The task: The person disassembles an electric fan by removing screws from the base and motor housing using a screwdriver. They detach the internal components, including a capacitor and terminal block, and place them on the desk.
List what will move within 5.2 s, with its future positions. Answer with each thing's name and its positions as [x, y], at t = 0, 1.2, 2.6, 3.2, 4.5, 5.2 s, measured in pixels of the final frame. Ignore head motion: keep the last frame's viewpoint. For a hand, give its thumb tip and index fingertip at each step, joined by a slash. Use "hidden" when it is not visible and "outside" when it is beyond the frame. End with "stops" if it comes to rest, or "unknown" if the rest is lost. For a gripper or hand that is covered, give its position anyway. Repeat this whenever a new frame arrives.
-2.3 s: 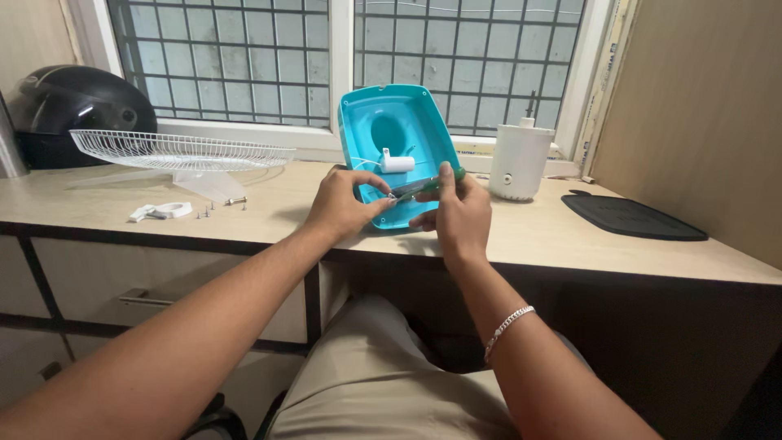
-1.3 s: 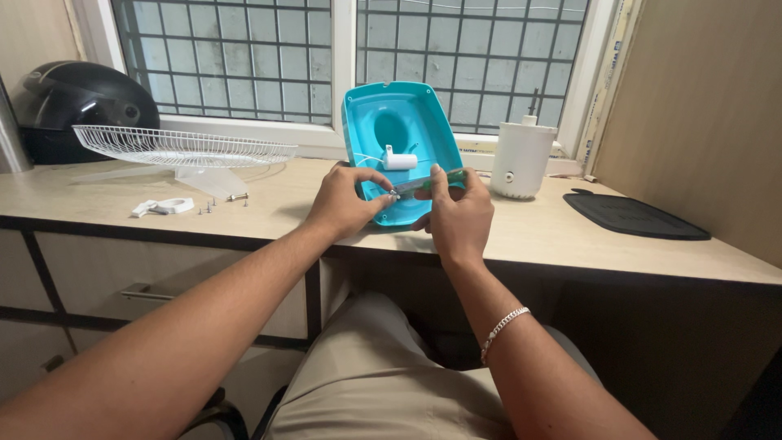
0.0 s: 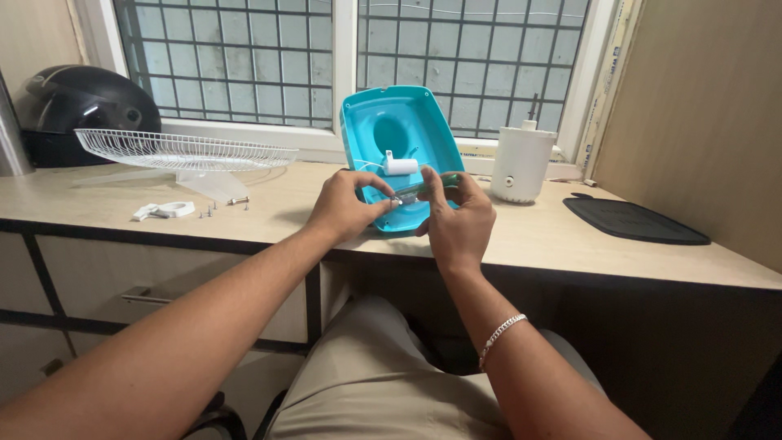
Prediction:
green-handled screwdriver: [437, 185] [435, 186] [428, 184] [420, 184] [435, 176] [427, 178]
left hand: [392, 206]/[388, 198] [390, 205]/[388, 197] [393, 204]/[389, 194] [391, 204]/[390, 196] [364, 170]/[352, 150] [368, 169]/[372, 158]
right hand: [422, 169]/[426, 183] [420, 174]/[427, 187] [412, 176]/[424, 180] [421, 192]/[423, 161] [424, 180]/[440, 151] [431, 189]/[421, 159]

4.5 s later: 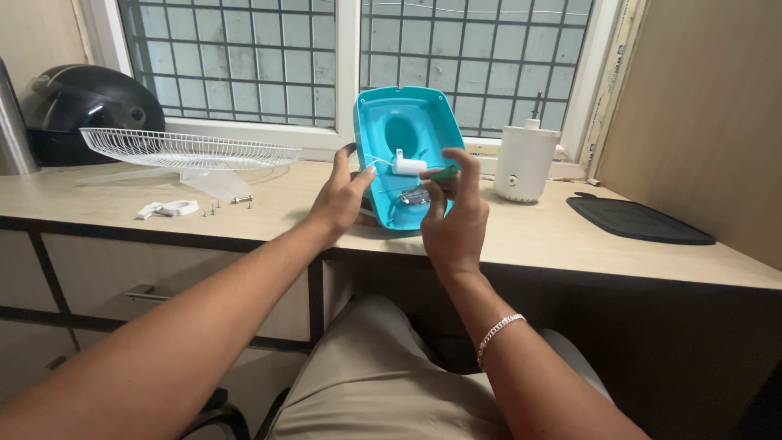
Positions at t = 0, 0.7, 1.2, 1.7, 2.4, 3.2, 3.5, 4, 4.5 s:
green-handled screwdriver: [440, 176] [432, 178] [433, 172] [426, 167] [427, 171] [464, 191] [463, 187] [470, 188] [447, 184]
left hand: [369, 170]/[357, 150] [373, 169]/[377, 158] [369, 167]/[379, 159] [369, 163]/[383, 158] [370, 166]/[384, 170] [389, 196]/[382, 180] stops
right hand: [429, 181]/[446, 151] [436, 189]/[426, 159] [415, 176]/[436, 140] [408, 168]/[418, 133] [419, 187]/[430, 145] [456, 187]/[480, 172] [453, 182]/[479, 170] [459, 183]/[486, 178] [429, 179]/[457, 176]

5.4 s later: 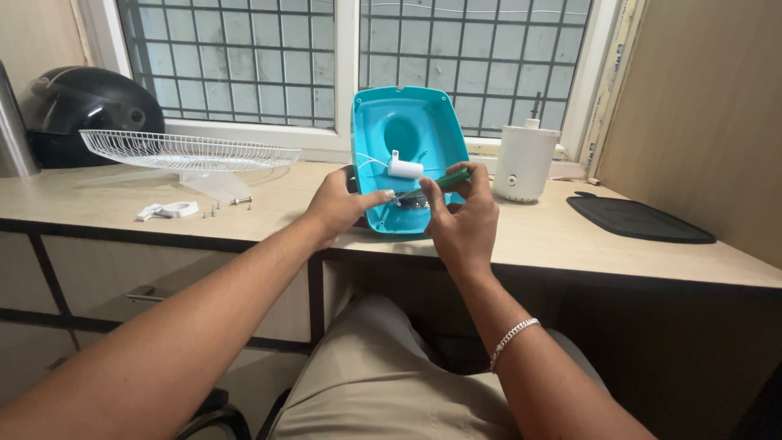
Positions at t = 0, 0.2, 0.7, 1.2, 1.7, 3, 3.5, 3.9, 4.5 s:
green-handled screwdriver: [444, 182] [443, 183] [441, 182] [441, 182] [440, 183] [424, 181] [421, 186] [470, 190] [474, 188]
left hand: [389, 196]/[381, 181] [390, 196]/[383, 181] [390, 195]/[382, 180] [390, 196]/[381, 181] [390, 195]/[382, 179] [390, 197]/[382, 179] [391, 197]/[383, 179] [394, 201]/[385, 148] [398, 209]/[395, 202]
right hand: [421, 180]/[448, 174] [420, 181]/[448, 173] [419, 181]/[447, 173] [417, 182]/[445, 174] [416, 183]/[441, 176] [413, 192]/[429, 141] [406, 197]/[418, 153] [449, 183]/[462, 181] [452, 164]/[445, 193]

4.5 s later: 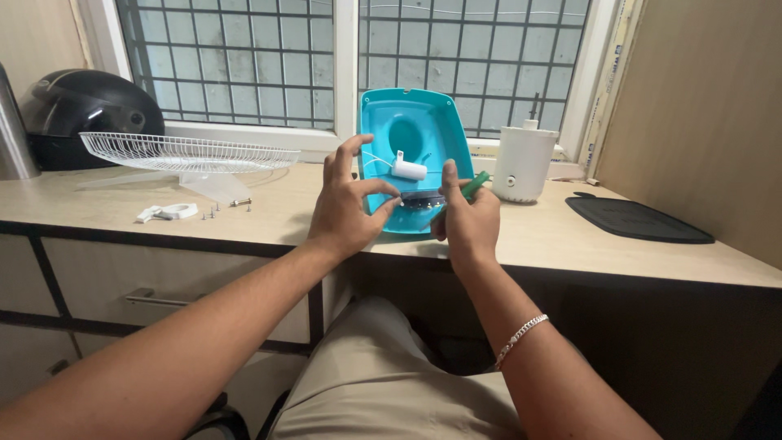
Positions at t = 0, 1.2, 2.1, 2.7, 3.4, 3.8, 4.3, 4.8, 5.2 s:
teal plastic fan base: [414, 159] [409, 159] [394, 158] [410, 159] stops
green-handled screwdriver: [472, 187] [470, 187] [485, 211] [496, 228] stops
black switch block with white buttons: [422, 200] [421, 199] [399, 195] [393, 196] [396, 195] hidden hidden hidden [420, 197]
small metal screw: hidden hidden hidden hidden hidden [386, 181] [380, 187] [385, 183] [339, 186]
left hand: [396, 208]/[393, 201] [396, 208]/[395, 202] [364, 201]/[367, 196] [377, 197]/[382, 188] [383, 205]/[386, 190] [382, 199]/[379, 178] [382, 194]/[384, 176] [386, 193]/[383, 186] [340, 189]/[332, 186]
right hand: [450, 163]/[442, 192] [449, 166]/[439, 191] [473, 225]/[477, 198] [381, 202]/[391, 187] [404, 188]/[395, 180] [389, 182]/[400, 179] [383, 188]/[391, 189] [389, 183]/[391, 190] [353, 189]/[359, 153]

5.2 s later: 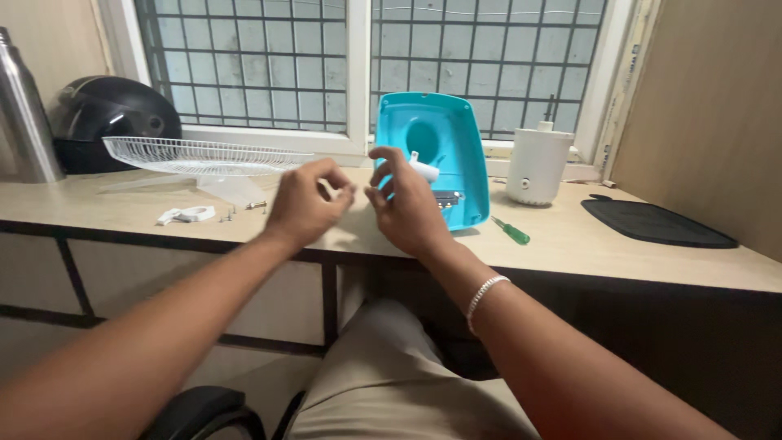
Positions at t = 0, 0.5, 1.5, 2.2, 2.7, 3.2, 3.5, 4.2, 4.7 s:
black switch block with white buttons: [446, 199] [446, 199] [446, 199] [446, 199] [424, 202] [422, 203] [422, 202] [423, 200] [461, 186]
small metal screw: [353, 188] [238, 208] hidden [251, 215] stops
left hand: [352, 191]/[344, 188] [243, 203]/[237, 201] [289, 166]/[294, 157] [400, 216]/[385, 146] [400, 210]/[391, 197] [395, 206]/[391, 193] [396, 204]/[392, 193] [398, 197]/[391, 191] [442, 182]/[433, 174]
right hand: [366, 191]/[373, 155] [297, 230]/[306, 224] [319, 232]/[321, 227] [462, 197]/[465, 181] [450, 202]/[454, 198] [448, 198]/[451, 196] [444, 204]/[447, 197] [439, 206]/[446, 191] [476, 191]/[476, 178]

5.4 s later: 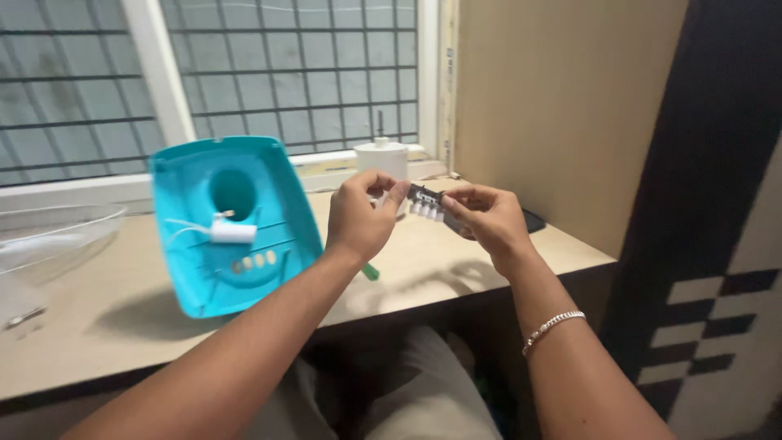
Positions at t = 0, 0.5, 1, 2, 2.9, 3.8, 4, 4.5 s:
teal plastic fan base: [236, 225] [236, 225] [236, 225] [236, 225] [236, 225] [259, 202] [253, 203] [245, 204]
green-handled screwdriver: [369, 270] [369, 270] [369, 270] [369, 270] hidden hidden [347, 218] [269, 176]
black switch block with white buttons: [426, 203] [489, 168] [503, 158] [454, 300] stops
left hand: [407, 185]/[395, 191] [459, 193]/[461, 190] [490, 203]/[482, 204] [471, 225]/[468, 223] [269, 219]/[243, 203] [233, 212]/[226, 192] [220, 212]/[224, 194] [220, 214]/[221, 198]
right hand: [447, 201]/[446, 200] [501, 189]/[511, 186] [517, 194]/[524, 195] [476, 204]/[481, 209] [348, 237]/[354, 236] [352, 245]/[353, 240] [362, 225]/[369, 218] [246, 169]/[270, 162]

